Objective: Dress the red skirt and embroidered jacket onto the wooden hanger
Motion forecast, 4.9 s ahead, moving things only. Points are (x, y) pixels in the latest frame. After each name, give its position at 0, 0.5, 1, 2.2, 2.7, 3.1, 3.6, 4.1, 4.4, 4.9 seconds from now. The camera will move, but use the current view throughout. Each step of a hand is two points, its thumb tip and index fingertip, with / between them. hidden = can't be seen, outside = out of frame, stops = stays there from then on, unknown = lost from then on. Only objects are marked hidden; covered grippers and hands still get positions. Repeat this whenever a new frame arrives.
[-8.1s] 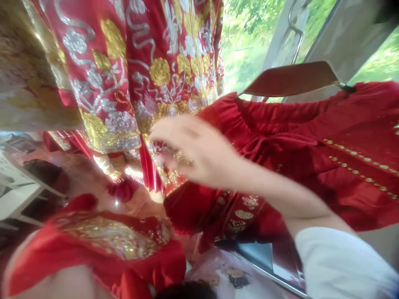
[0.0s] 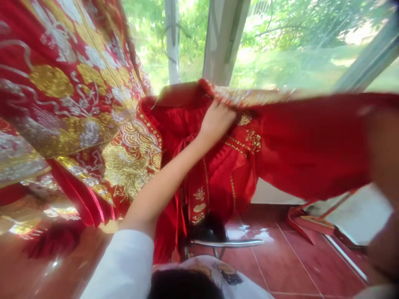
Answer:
red jacket with gold phoenix embroidery: (212, 145) (206, 156) (190, 156) (209, 154) (208, 156) (205, 151) (189, 148) (173, 153) (172, 153) (187, 146)
left hand: (231, 112)/(236, 105) (145, 100)/(149, 89) (149, 63)/(146, 89) (221, 101)/(215, 95) (156, 172)/(148, 165) (154, 183)/(152, 190) (194, 182)/(195, 192) (180, 185)/(180, 190) (165, 183)/(166, 184) (192, 166)/(191, 170)

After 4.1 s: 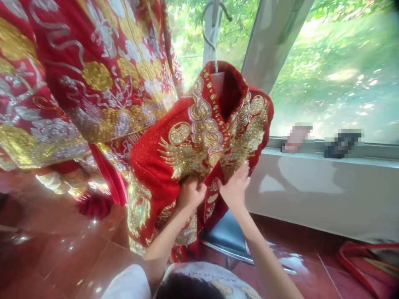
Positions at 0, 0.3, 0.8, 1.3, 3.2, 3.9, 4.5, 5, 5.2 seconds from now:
red jacket with gold phoenix embroidery: (196, 149) (195, 149) (213, 145) (218, 144) (213, 147) stops
left hand: (200, 185)/(199, 190) (184, 179)/(185, 181) (216, 166)/(214, 171) (200, 205)/(200, 209) unknown
right hand: (219, 177)/(244, 162) (237, 174)/(234, 165) (230, 191)/(233, 199) (220, 193)/(223, 208) (220, 238)/(223, 230) (212, 226)/(215, 218) (211, 225)/(216, 219) (208, 222)/(213, 214) (208, 221)/(212, 212)

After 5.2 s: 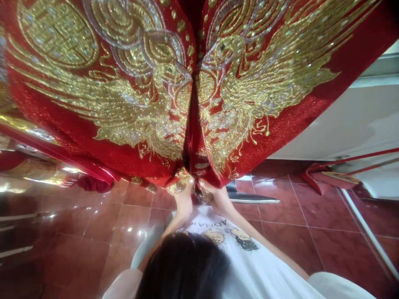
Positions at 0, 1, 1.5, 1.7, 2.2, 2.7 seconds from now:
left hand: (190, 179)/(182, 173) (191, 181)/(182, 175) (187, 178)/(177, 171) (190, 180)/(181, 174) (193, 184)/(184, 178) (194, 185)/(189, 184)

